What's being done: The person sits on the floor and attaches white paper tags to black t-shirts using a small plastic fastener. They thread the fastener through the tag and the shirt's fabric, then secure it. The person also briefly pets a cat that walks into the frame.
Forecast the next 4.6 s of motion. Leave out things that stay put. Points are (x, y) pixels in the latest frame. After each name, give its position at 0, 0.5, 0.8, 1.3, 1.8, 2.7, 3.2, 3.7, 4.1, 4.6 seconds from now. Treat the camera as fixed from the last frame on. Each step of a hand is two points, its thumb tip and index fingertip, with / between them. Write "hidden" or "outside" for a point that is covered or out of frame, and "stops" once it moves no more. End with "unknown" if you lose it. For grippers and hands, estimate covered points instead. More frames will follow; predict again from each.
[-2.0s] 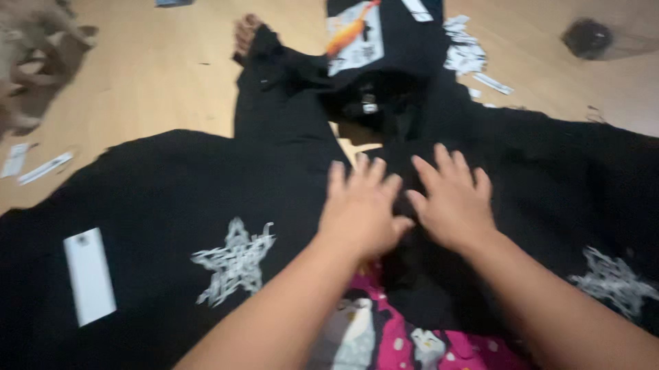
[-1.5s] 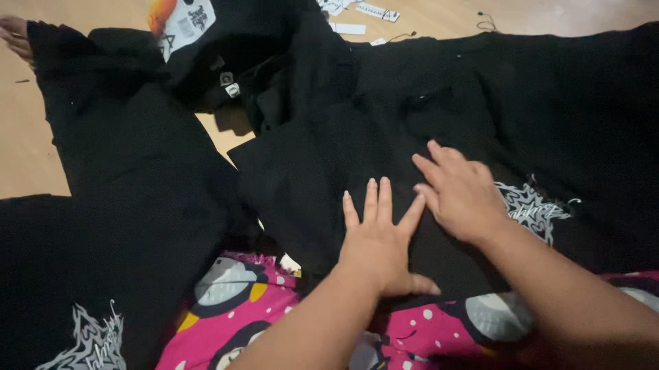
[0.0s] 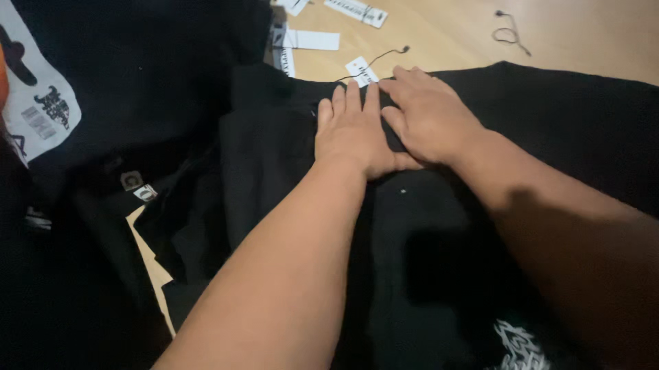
black garment with star logo: (432, 236) (423, 236) (421, 265) (439, 255) (429, 260) (554, 332) outside outside (557, 366) outside
bunch of white paper tags: hidden hidden hidden hidden hidden (343, 210) (343, 210) (347, 210) (369, 207) (387, 198)
left hand: (422, 169)/(372, 87) (424, 171)/(367, 110) (369, 156)/(372, 138) (384, 116)/(339, 97) (382, 104)/(370, 115) (386, 215)/(380, 216) (410, 228)/(398, 228) (401, 235)/(316, 173) (365, 219)/(340, 188) (368, 195)/(369, 184)
right hand: (384, 108)/(383, 83) (373, 117)/(390, 98) (372, 150)/(395, 148) (378, 150)/(383, 127) (380, 159)/(396, 143) (416, 282)/(477, 268) (452, 255)/(452, 245) (446, 234)/(452, 253) (454, 229)/(453, 255) (432, 226)/(449, 244)

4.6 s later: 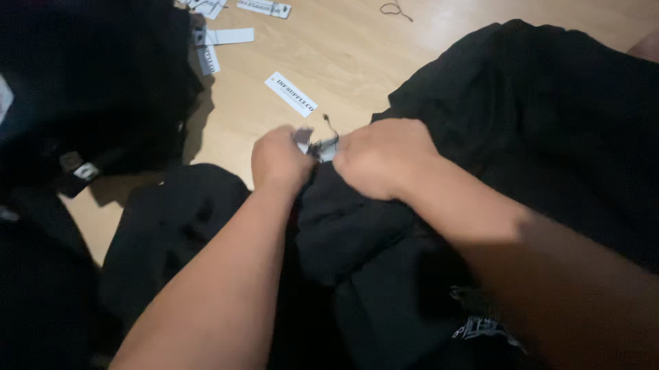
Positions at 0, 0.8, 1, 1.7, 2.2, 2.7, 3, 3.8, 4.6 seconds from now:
black garment with star logo: (432, 236) (417, 231) (420, 230) (392, 219) stops
bunch of white paper tags: (312, 146) outside outside (461, 126) (554, 156) (513, 152) (506, 166) (509, 175) (515, 192)
white paper tag with string: hidden hidden hidden hidden hidden (477, 250) (457, 263) (422, 272) (358, 295)
left hand: (301, 152)/(302, 145) outside outside (464, 135)/(432, 110) (644, 191)/(463, 124) (496, 222)/(502, 226) (467, 248)/(480, 238) (429, 268)/(447, 246) (346, 258)/(347, 248)
right hand: (339, 148)/(365, 169) (319, 227)/(325, 166) (321, 222)/(327, 160) (465, 148)/(417, 95) (551, 160)/(537, 146) (565, 162)/(571, 170) (477, 225)/(478, 229) (570, 137)/(544, 119) (354, 272)/(348, 270)

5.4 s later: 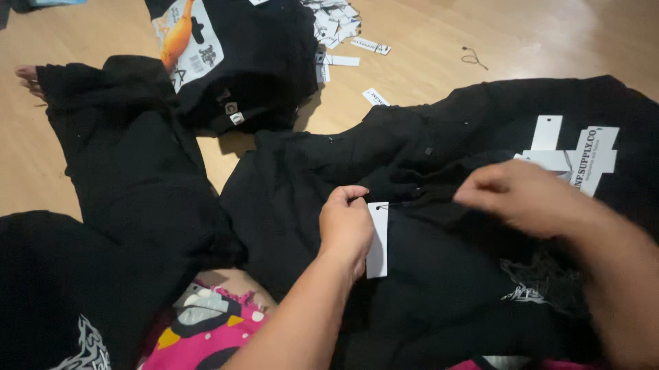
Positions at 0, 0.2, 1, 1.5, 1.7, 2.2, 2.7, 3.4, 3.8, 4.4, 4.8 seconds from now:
black garment with star logo: (443, 216) (443, 216) (443, 216) (443, 214) (440, 212) (453, 218) (470, 198) (464, 208) stops
white paper tag with string: (377, 239) (372, 238) (400, 265) (445, 249) (441, 244) (447, 246) (468, 243) (532, 169) (512, 223) (505, 221) (506, 216)
left hand: (355, 204)/(369, 191) (352, 201)/(352, 194) (385, 198)/(380, 191) (418, 243)/(406, 196) (419, 217)/(398, 208) (415, 145)/(434, 138) (406, 122)/(406, 130) (356, 101)/(346, 98) (480, 166)/(506, 206) (466, 188)/(471, 200) (458, 162)/(468, 153)
right hand: (458, 197)/(462, 208) (500, 183)/(499, 196) (402, 223)/(393, 197) (434, 151)/(454, 139) (460, 142)/(457, 150) (469, 174)/(481, 155) (513, 174)/(516, 172) (630, 158)/(626, 139) (491, 188)/(479, 195) (462, 193)/(455, 184) (499, 164)/(498, 175)

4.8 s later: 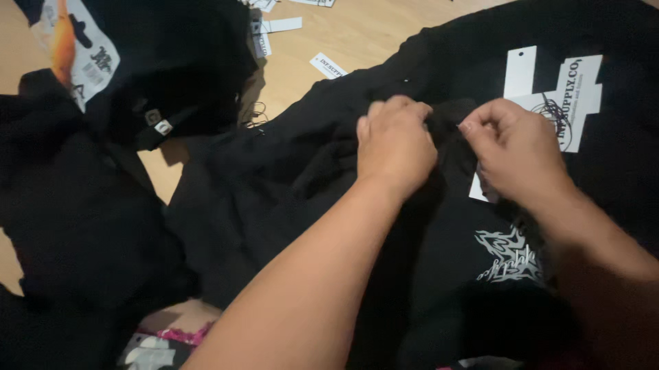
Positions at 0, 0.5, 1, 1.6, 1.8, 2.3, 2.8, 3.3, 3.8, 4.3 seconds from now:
black garment with star logo: (432, 190) (436, 190) (438, 189) (429, 206) (440, 200) (443, 202) (429, 207) (432, 209) (429, 212) (430, 218)
white paper tag with string: (480, 185) (485, 185) (484, 188) (480, 186) (482, 194) (470, 194) (471, 194) (472, 193) (475, 195) (478, 198)
left hand: (420, 131)/(432, 115) (406, 102)/(390, 72) (425, 107)/(414, 103) (443, 128)/(415, 115) (452, 145)/(395, 133) (439, 142)/(390, 142) (433, 145)/(422, 147) (435, 149)/(424, 147) (416, 146)/(418, 147) (420, 148)/(422, 147)
right hand: (466, 125)/(466, 139) (435, 99)/(435, 106) (447, 99)/(444, 106) (461, 122)/(461, 126) (452, 131)/(450, 138) (448, 138)/(445, 148) (443, 150)/(437, 151) (463, 138)/(459, 140) (428, 146)/(426, 154) (432, 148)/(427, 152)

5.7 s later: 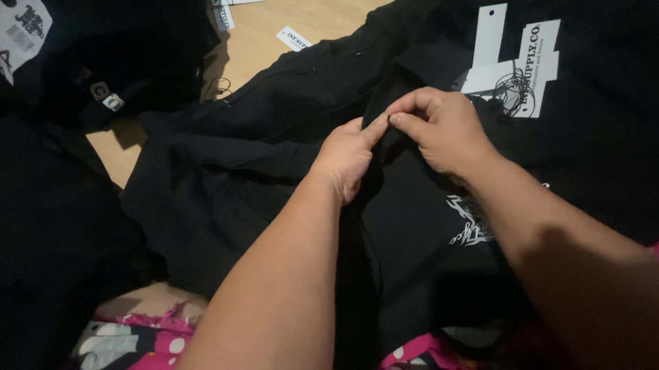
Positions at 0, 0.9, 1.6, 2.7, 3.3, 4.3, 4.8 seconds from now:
left hand: (392, 112)/(394, 115) (396, 117)/(396, 125) (397, 123)/(395, 126) (390, 129)/(392, 131) (398, 121)/(392, 121) (393, 129)/(406, 100) (412, 120)/(408, 116)
right hand: (395, 118)/(390, 111) (404, 120)/(397, 117) (405, 126)/(399, 119) (403, 126)/(399, 125) (406, 123)/(404, 128) (418, 122)/(416, 124) (412, 121)/(406, 118)

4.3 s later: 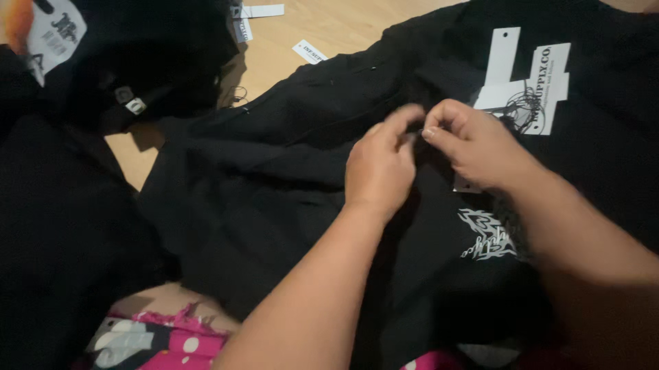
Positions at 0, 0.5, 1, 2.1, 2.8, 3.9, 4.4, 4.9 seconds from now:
black garment with star logo: (422, 185) (419, 194) (422, 193) (419, 197) stops
left hand: (406, 140)/(420, 112) (426, 131)/(421, 128) (423, 126)/(424, 130) (428, 131)/(420, 130) (416, 126)/(418, 134) (433, 124)/(428, 127) (424, 120)/(427, 125) (415, 124)/(421, 132)
right hand: (431, 134)/(429, 135) (426, 132)/(420, 129) (431, 128)/(428, 124) (429, 130)/(430, 125) (430, 127)/(427, 121) (435, 122)/(436, 123) (427, 120)/(426, 123) (426, 128)/(425, 124)

